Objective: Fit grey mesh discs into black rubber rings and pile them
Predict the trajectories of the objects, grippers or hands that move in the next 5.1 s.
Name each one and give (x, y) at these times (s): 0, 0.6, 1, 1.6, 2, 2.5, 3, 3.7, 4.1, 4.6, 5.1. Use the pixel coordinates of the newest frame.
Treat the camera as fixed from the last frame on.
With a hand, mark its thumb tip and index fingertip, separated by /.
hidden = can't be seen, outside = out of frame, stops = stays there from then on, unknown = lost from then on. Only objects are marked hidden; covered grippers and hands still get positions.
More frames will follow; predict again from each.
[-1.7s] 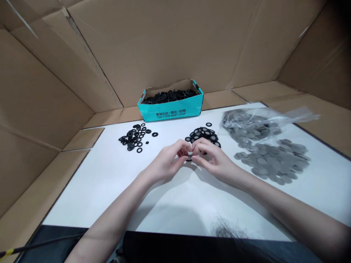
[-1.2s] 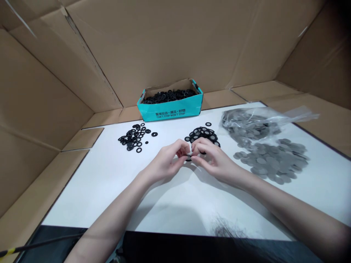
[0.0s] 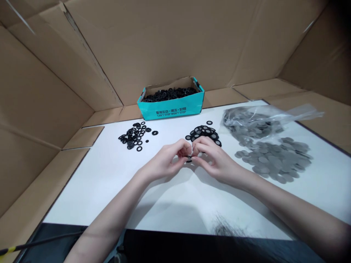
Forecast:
black rubber ring with grey mesh disc: (189, 159) (189, 158) (189, 160) (189, 152) (190, 155) (189, 158) stops
left hand: (184, 159)/(189, 157) (184, 158)/(191, 160) (183, 160)/(191, 161) (188, 153)/(188, 150) (185, 155)/(188, 155) (185, 160)/(190, 157) (188, 159)/(190, 158) (189, 158)/(191, 155) (186, 160)/(190, 157) stops

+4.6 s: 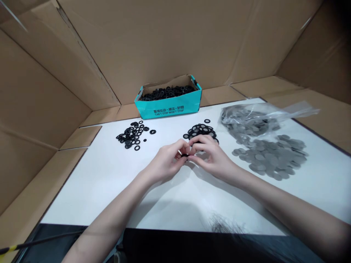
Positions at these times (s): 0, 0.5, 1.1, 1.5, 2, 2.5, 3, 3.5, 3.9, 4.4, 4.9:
black rubber ring with grey mesh disc: (185, 156) (184, 156) (185, 155) (187, 153) (188, 155) (189, 154) (193, 146) (206, 133) (205, 130) hidden hidden
left hand: (185, 158)/(187, 156) (183, 158)/(185, 155) (186, 159)/(189, 155) (193, 160)/(190, 145) (194, 159)/(192, 147) (194, 161)/(195, 148) (183, 153)/(197, 138) (133, 131)/(138, 126) (137, 136)/(138, 132) (137, 135)/(137, 135) (138, 133)/(137, 135)
right hand: (189, 155)/(192, 160) (188, 154)/(189, 157) (190, 153)/(192, 157) (190, 147)/(188, 155) (185, 155)/(187, 157) (186, 154)/(185, 157) (192, 145)/(194, 148) (207, 133)/(208, 132) (207, 131)/(203, 130) (241, 129)/(253, 142) (248, 141)/(249, 142)

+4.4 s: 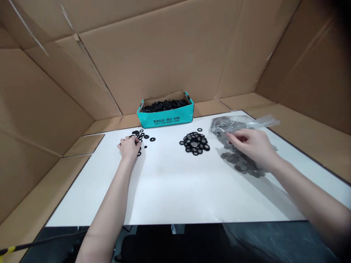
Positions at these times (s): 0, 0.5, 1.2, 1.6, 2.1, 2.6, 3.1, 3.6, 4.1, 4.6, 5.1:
black rubber ring: hidden (137, 141) (159, 139) (178, 152) (183, 156) (181, 154) (179, 153) (180, 154) stops
grey mesh disc: hidden (235, 148) (218, 137) (179, 149) (182, 153) (181, 153) (179, 153) (180, 154) stops
left hand: (139, 142)/(138, 142) (139, 141)/(139, 142) (160, 141)/(159, 136) (179, 156)/(177, 143) (184, 156)/(182, 145) (182, 154)/(177, 143) (180, 151)/(176, 143) (180, 153)/(178, 149) (179, 156)/(179, 154) (180, 156)/(178, 154) (178, 158)/(181, 158)
right hand: (226, 136)/(236, 146) (234, 147)/(236, 147) (219, 135)/(221, 139) (180, 147)/(180, 151) (183, 152)/(180, 155) (184, 152)/(184, 154) (184, 153)/(183, 155) (184, 153)/(184, 157) stops

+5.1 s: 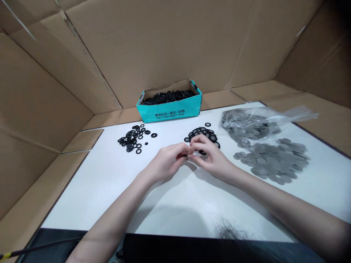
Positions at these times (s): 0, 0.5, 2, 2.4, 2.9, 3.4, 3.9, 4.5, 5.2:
left hand: (182, 158)/(186, 159) (185, 153)/(182, 148) (183, 156)/(184, 152) (184, 157)/(184, 154) (182, 158)/(185, 154) (183, 158)/(185, 155) (183, 159)/(183, 156) (183, 159)/(185, 158) (184, 157)/(184, 153)
right hand: (189, 155)/(191, 158) (189, 151)/(187, 152) (189, 153)/(188, 156) (189, 154)/(191, 158) (188, 154)/(188, 156) (187, 155)/(190, 159) (187, 155)/(188, 157) (189, 156)/(190, 159) (188, 155)/(190, 158)

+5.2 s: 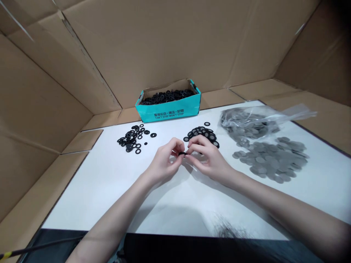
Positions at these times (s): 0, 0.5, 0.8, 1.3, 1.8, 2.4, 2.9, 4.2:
black rubber ring: (183, 153) (185, 153) (185, 154) (186, 156) (187, 155) (186, 155) (203, 132) hidden
grey mesh disc: (183, 153) (185, 153) (185, 154) (186, 156) (187, 155) (186, 155) (203, 132) hidden
left hand: (183, 157)/(183, 153) (190, 160)/(185, 146) (191, 161)/(186, 147) (192, 162)/(189, 148) (191, 162)/(191, 147) (187, 159)/(189, 144) (153, 133)/(153, 127) (135, 140)/(140, 136)
right hand: (188, 155)/(190, 158) (186, 151)/(191, 159) (186, 152)/(194, 161) (184, 157)/(184, 157) (184, 156)/(180, 156) (184, 155)/(185, 158) (202, 133)/(204, 130) (252, 135)/(251, 135)

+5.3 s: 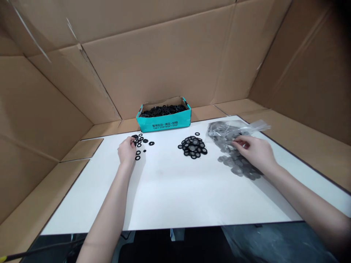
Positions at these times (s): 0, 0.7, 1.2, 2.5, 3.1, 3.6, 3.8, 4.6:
black rubber ring: (135, 142) (141, 139) (158, 143) (166, 148) (166, 148) (171, 150) (175, 154) (180, 157)
grey mesh disc: hidden hidden hidden (239, 155) (239, 153) (203, 148) (179, 152) (181, 157)
left hand: (132, 145)/(136, 141) (141, 141)/(142, 137) (158, 144)/(156, 139) (165, 149)/(166, 146) (165, 148)/(165, 146) (171, 152)/(170, 148) (175, 155)/(172, 149) (182, 162)/(180, 153)
right hand: (233, 143)/(234, 145) (236, 140)/(237, 145) (214, 139)/(216, 140) (239, 154)/(243, 154) (238, 153)/(244, 155) (203, 147)/(208, 150) (178, 152)/(183, 154) (180, 156)/(183, 158)

